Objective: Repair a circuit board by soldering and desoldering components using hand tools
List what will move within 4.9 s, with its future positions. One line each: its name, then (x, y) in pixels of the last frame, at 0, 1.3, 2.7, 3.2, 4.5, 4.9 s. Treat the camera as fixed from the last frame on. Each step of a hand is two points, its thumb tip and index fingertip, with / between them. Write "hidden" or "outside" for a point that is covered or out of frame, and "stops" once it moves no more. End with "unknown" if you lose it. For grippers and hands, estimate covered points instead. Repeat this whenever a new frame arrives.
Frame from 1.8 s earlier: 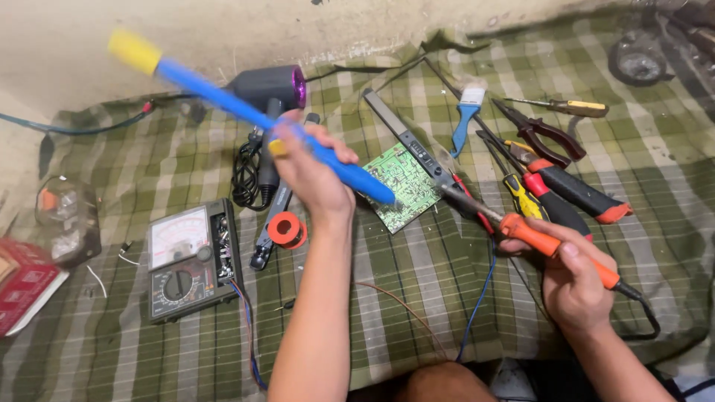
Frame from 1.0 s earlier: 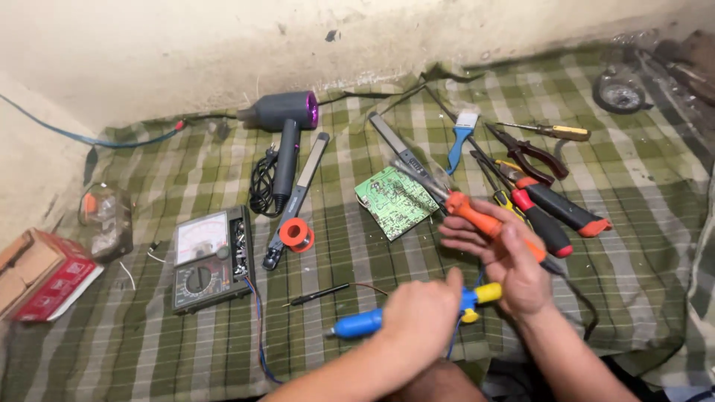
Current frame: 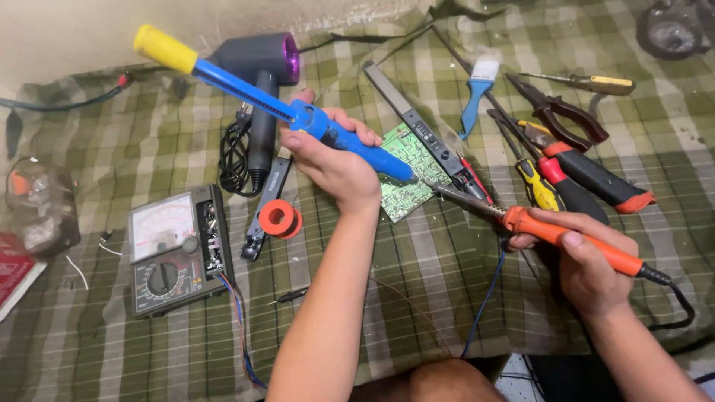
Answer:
blue desoldering pump with yellow plunger cap: (297, 116) (265, 119) (377, 163) (380, 178) stops
orange-handled soldering iron: (538, 229) (557, 221) (558, 249) (525, 261) (529, 262) (517, 264)
left hand: (287, 136)/(311, 94) (252, 144)/(290, 97) (398, 186)/(376, 140) (402, 192)/(373, 139) stops
right hand: (564, 241)/(538, 212) (585, 234)/(555, 206) (566, 258)/(561, 230) (526, 267)/(522, 245) (531, 275)/(527, 252) (520, 276)/(512, 258)

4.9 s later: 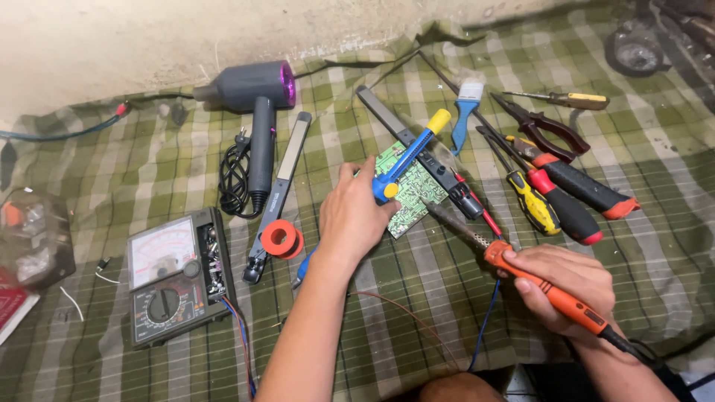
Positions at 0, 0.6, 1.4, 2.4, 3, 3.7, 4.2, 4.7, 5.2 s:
orange-handled soldering iron: (516, 267) (519, 262) (520, 256) (518, 255) (515, 252) (515, 251) (524, 246) (511, 248) (542, 242)
right hand: (520, 278)/(511, 261) (523, 276)/(516, 255) (526, 263)/(518, 243) (522, 262)/(515, 240) (521, 262)/(514, 240) (521, 260)/(515, 238) (523, 259)/(519, 232) (513, 261)/(508, 235) (554, 252)/(547, 225)

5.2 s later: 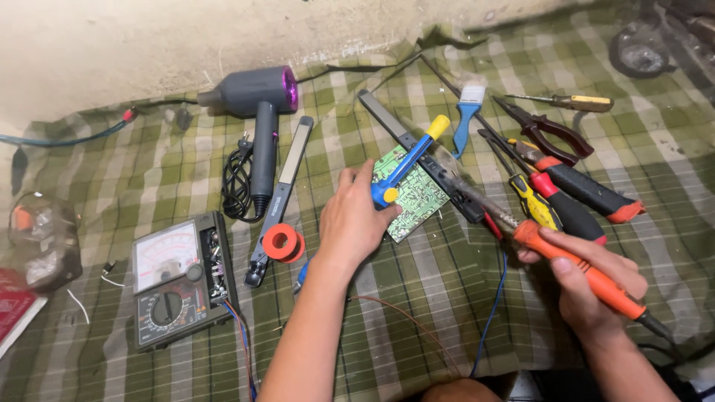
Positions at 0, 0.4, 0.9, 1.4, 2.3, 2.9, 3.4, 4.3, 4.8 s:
blue desoldering pump with yellow plunger cap: (378, 195) (371, 190) (445, 256) (470, 295) (307, 151) (315, 154) stops
orange-handled soldering iron: (544, 246) (538, 252) (583, 226) (574, 222) (542, 247) (537, 242) (533, 249) stops
left hand: (401, 209)/(369, 157) (398, 197)/(364, 156) (421, 271)/(435, 252) (469, 296)/(475, 282) (297, 172)/(315, 125) (312, 184)/(326, 135) (324, 186)/(333, 138) stops
right hand: (556, 255)/(550, 228) (549, 261)/(540, 236) (611, 253)/(588, 214) (619, 244)/(573, 214) (550, 243)/(530, 224) (548, 243)/(529, 225) (546, 251)/(528, 231) stops

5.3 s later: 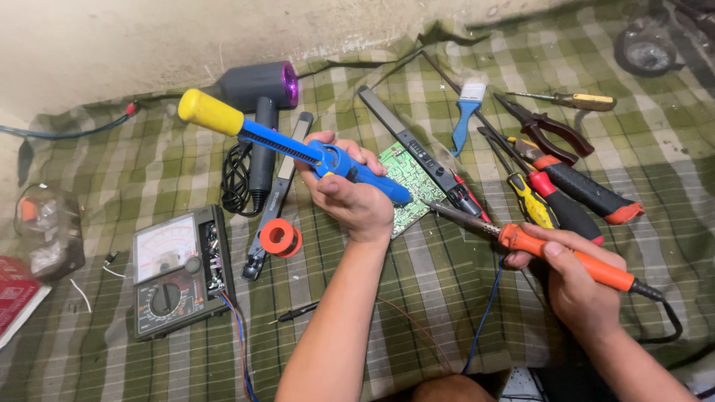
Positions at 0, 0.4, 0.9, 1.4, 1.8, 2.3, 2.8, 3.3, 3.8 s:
blue desoldering pump with yellow plunger cap: (314, 155) (314, 155) (315, 156) (312, 161) (315, 160) (373, 179) (423, 340) (308, 115) (302, 149)
orange-handled soldering iron: (533, 246) (532, 247) (531, 247) (531, 248) (531, 247) (566, 231) (487, 252) (538, 257) (526, 257)
left hand: (321, 184)/(333, 138) (321, 185)/(333, 139) (323, 184)/(335, 139) (316, 192)/(331, 141) (336, 184)/(343, 145) (403, 211)/(398, 201) (465, 319)/(471, 302) (305, 135)/(320, 93) (296, 172)/(310, 131)
right hand: (547, 246)/(530, 227) (545, 250)/(528, 230) (545, 248)/(526, 230) (543, 248)/(525, 231) (543, 249)/(525, 229) (598, 238)/(571, 215) (519, 275)/(474, 239) (559, 272)/(535, 236) (546, 268)/(524, 239)

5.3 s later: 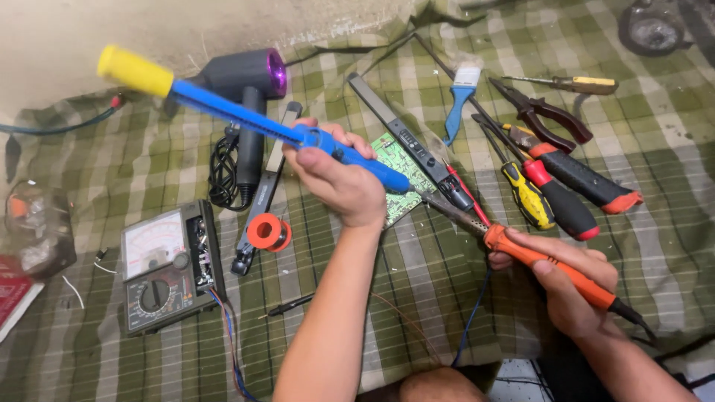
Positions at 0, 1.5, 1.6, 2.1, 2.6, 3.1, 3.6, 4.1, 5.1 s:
blue desoldering pump with yellow plunger cap: (290, 135) (397, 159) (269, 98) (262, 144) (269, 142) (280, 147) (242, 152) (260, 118) (373, 155)
orange-handled soldering iron: (517, 249) (561, 194) (534, 221) (519, 235) (522, 230) (524, 227) (536, 223) (523, 236) (516, 251)
left hand: (299, 156)/(316, 127) (413, 222)/(412, 185) (263, 126)/(308, 91) (253, 167)/(280, 123) (263, 162)/(288, 123) (274, 167)/(295, 127) (244, 173)/(270, 130) (300, 112)/(291, 109) (383, 180)/(359, 152)
right hand: (536, 262)/(513, 235) (584, 210)/(553, 175) (555, 231)/(529, 196) (543, 246)/(517, 218) (546, 239)/(518, 213) (549, 231)/(519, 210) (563, 233)/(532, 208) (548, 251)/(523, 220) (540, 265)/(519, 237)

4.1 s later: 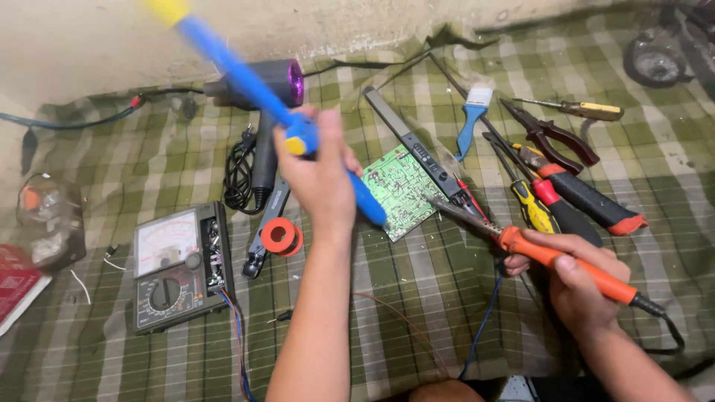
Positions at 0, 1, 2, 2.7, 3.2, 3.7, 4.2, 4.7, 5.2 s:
blue desoldering pump with yellow plunger cap: (288, 123) (387, 164) (388, 165) (364, 167) (398, 207) (441, 255) (270, 107) (302, 111) (309, 111)
orange-handled soldering iron: (533, 249) (527, 263) (523, 271) (610, 209) (537, 175) (613, 178) (526, 228) (528, 246) (525, 249)
left hand: (327, 119)/(317, 116) (396, 190)/(374, 161) (395, 191)/(374, 163) (379, 185)/(368, 159) unknown
right hand: (558, 265)/(533, 234) (550, 277)/(530, 250) (549, 287)/(525, 259) (598, 228)/(607, 193) (559, 180)/(517, 165) (656, 222)/(565, 163) (556, 228)/(526, 212) (549, 251)/(532, 231) (547, 255)/(528, 235)

